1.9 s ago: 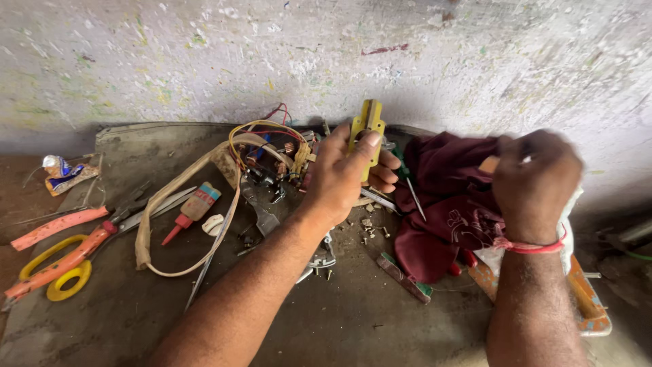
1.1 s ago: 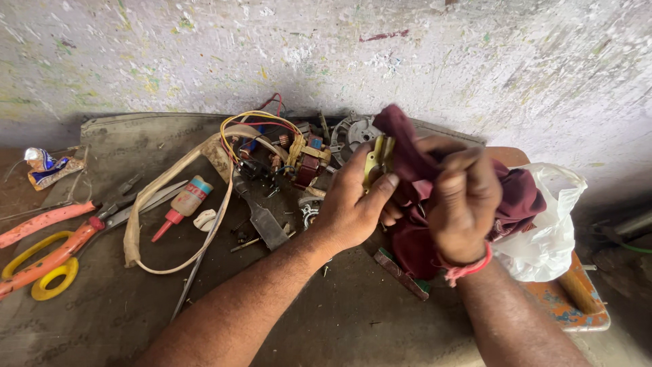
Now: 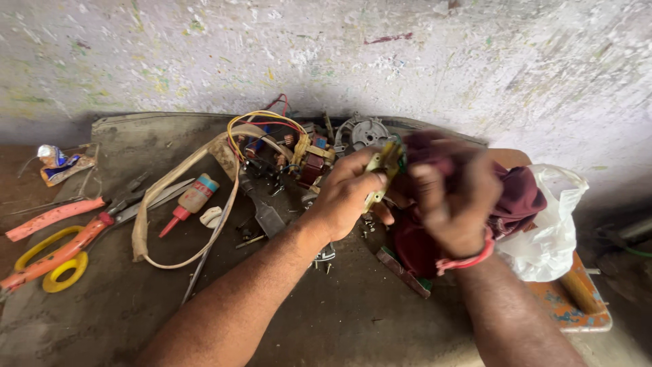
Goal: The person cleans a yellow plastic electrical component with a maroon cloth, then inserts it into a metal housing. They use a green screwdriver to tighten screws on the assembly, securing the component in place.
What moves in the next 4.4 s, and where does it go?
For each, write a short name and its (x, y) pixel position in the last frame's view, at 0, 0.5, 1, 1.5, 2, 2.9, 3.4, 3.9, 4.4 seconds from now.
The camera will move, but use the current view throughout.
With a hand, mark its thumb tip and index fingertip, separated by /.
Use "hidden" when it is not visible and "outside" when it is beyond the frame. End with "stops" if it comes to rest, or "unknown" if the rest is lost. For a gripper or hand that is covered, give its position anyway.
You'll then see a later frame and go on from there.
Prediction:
yellow plastic component: (381, 173) (374, 164) (366, 153) (374, 164) (363, 167) (365, 168) (344, 149) (344, 157) (343, 155)
maroon cloth: (474, 199) (475, 200) (472, 198) (477, 197) (470, 200) (488, 200) (459, 194) (460, 198) (464, 193)
left hand: (379, 178)/(398, 158) (368, 147)/(382, 167) (354, 143)/(377, 156) (367, 148)/(378, 173) (354, 140)/(377, 154) (361, 138)/(381, 153) (335, 133)/(360, 138) (330, 125)/(362, 126) (331, 131)/(362, 130)
right hand: (421, 160)/(436, 146) (387, 175)/(393, 137) (394, 206)/(379, 190) (389, 180)/(384, 147) (438, 177)/(422, 178) (398, 195)/(385, 191) (355, 202)/(351, 171) (358, 244)/(353, 238) (357, 204)/(352, 177)

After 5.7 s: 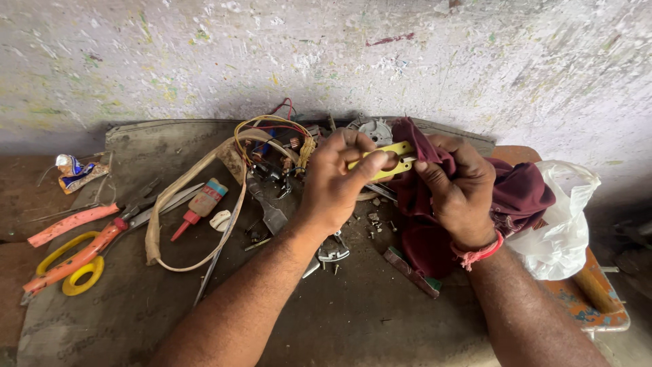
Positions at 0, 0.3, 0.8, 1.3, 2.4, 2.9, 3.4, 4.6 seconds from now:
yellow plastic component: (386, 161) (384, 186) (375, 171) (369, 170) (377, 162) (361, 161) (351, 163) (341, 156)
maroon cloth: (479, 199) (483, 200) (478, 194) (478, 197) (483, 196) (453, 188) (469, 190) (469, 192)
left hand: (381, 156)/(376, 148) (389, 180)/(394, 177) (377, 167)/(389, 158) (365, 147)/(382, 154) (369, 146)/(385, 152) (354, 138)/(374, 142) (340, 139)/(359, 130) (331, 131)/(364, 129)
right hand: (418, 162)/(420, 149) (414, 170)/(416, 165) (400, 169)/(403, 149) (381, 191)/(372, 169) (396, 188)/(383, 159) (451, 150)/(463, 127) (373, 209)/(361, 178) (362, 223)/(351, 191)

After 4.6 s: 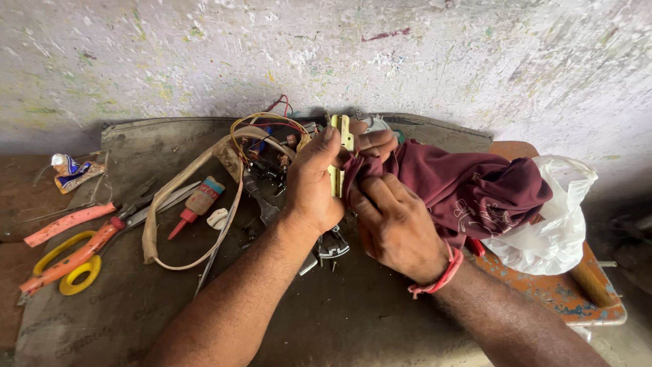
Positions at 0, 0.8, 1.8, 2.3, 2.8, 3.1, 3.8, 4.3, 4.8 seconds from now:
yellow plastic component: (339, 154) (342, 156) (375, 158) (370, 177) (362, 174) (367, 168) (381, 173) (377, 190) (388, 192)
maroon cloth: (469, 190) (470, 192) (474, 190) (483, 194) (473, 193) (446, 186) (445, 180) (483, 196) (484, 199)
left hand: (330, 129)/(362, 126) (333, 134)/(369, 127) (367, 157)/(392, 158) (362, 144)/(385, 151) (355, 144)/(381, 154) (353, 137)/(388, 139) (397, 163)/(391, 163) (393, 204)/(403, 162) (416, 205)/(421, 180)
right hand: (362, 221)/(350, 189) (361, 211)/(355, 175) (363, 206)/(371, 198) (401, 167)/(407, 149) (383, 199)/(367, 170) (458, 155)/(455, 150) (459, 141)/(466, 140) (387, 185)/(390, 176) (428, 145)/(436, 145)

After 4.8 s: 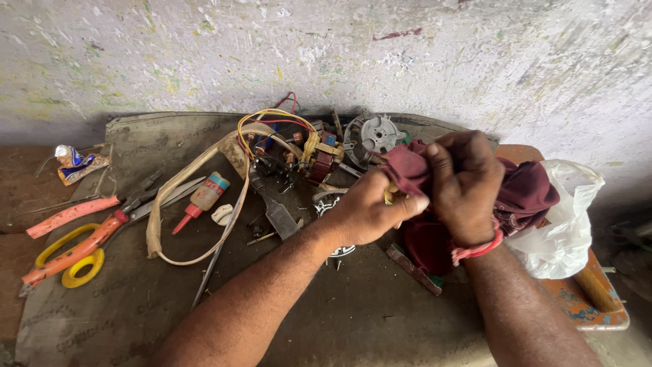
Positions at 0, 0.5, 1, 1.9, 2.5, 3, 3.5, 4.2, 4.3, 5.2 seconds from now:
yellow plastic component: (391, 191) (395, 178) (369, 157) (358, 155) (348, 148) (353, 150) (362, 160) (397, 164) (392, 164) (390, 143)
maroon cloth: (489, 199) (456, 194) (481, 193) (493, 199) (484, 193) (474, 192) (485, 196) (495, 202) (499, 202) (491, 197)
left hand: (420, 204)/(425, 178) (392, 155)/(410, 169) (362, 142)/(383, 133) (338, 131)/(363, 116) (317, 124)/(354, 110) (332, 129)/(361, 120) (332, 131)/(373, 127) (392, 172)/(402, 173) (390, 169)/(400, 168) (391, 173)/(401, 164)
right hand: (433, 143)/(442, 144) (457, 133)/(459, 139) (374, 181)/(376, 170) (402, 178)/(399, 163) (393, 190)/(394, 171) (370, 210)/(353, 178) (388, 182)/(392, 171) (430, 162)/(430, 160) (431, 164)/(432, 162) (406, 175)/(401, 145)

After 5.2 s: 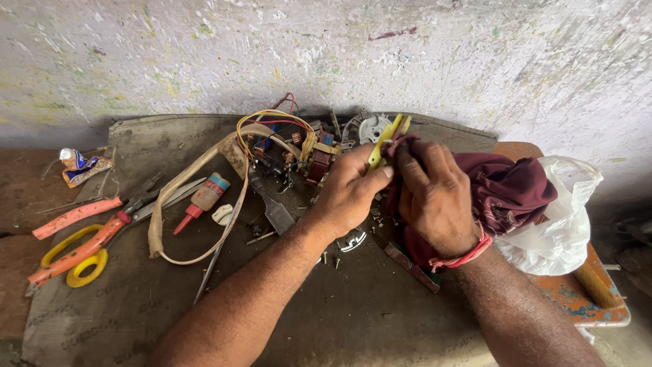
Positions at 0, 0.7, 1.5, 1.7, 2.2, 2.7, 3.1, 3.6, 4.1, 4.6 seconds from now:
yellow plastic component: (388, 142) (388, 167) (389, 164) (386, 165) (395, 150) (395, 148) (388, 141) (397, 143) (406, 153) (386, 153)
maroon cloth: (487, 194) (493, 196) (493, 197) (490, 196) (461, 189) (490, 194) (494, 197) (487, 193) (492, 196) (486, 197)
left hand: (389, 171)/(399, 162) (388, 181)/(396, 150) (388, 179)/(394, 148) (388, 180)/(393, 149) (389, 165)/(396, 131) (393, 171)/(402, 132) (385, 165)/(391, 126) (384, 169)/(400, 128) (391, 180)/(406, 133) (381, 150)/(403, 157)
right hand: (404, 172)/(398, 143) (427, 156)/(420, 138) (424, 154)/(416, 140) (414, 160)/(404, 147) (484, 136)/(496, 118) (403, 169)/(414, 130) (428, 164)/(416, 149) (400, 174)/(391, 145) (429, 175)/(403, 161) (421, 176)/(409, 172)

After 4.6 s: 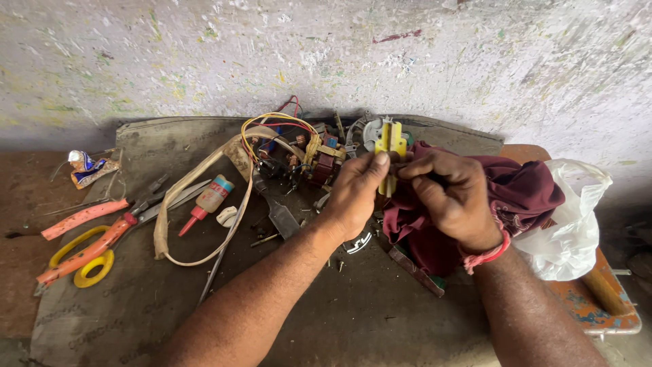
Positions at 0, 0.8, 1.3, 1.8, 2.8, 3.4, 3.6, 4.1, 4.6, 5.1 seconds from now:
yellow plastic component: (390, 155) (361, 139) (368, 131) (357, 138) (374, 148) (372, 149) (376, 158) (396, 162) (394, 165) (390, 156)
maroon cloth: (491, 199) (478, 192) (478, 190) (472, 193) (474, 193) (479, 193) (481, 194) (491, 198) stops
left hand: (385, 152)/(407, 159) (350, 139)/(374, 133) (360, 145)/(372, 115) (356, 146)/(373, 130) (378, 154)/(394, 146) (375, 156)/(393, 147) (375, 152)/(400, 152) (402, 171)/(400, 150) (400, 177)/(395, 149) (395, 195)/(382, 149)
right hand: (425, 178)/(413, 174) (391, 195)/(381, 190) (377, 181)/(380, 164) (375, 188)/(368, 164) (383, 179)/(381, 171) (388, 183)/(384, 178) (407, 193)/(394, 186) (424, 158)/(430, 149) (412, 172)/(416, 160) (401, 170)/(408, 161)

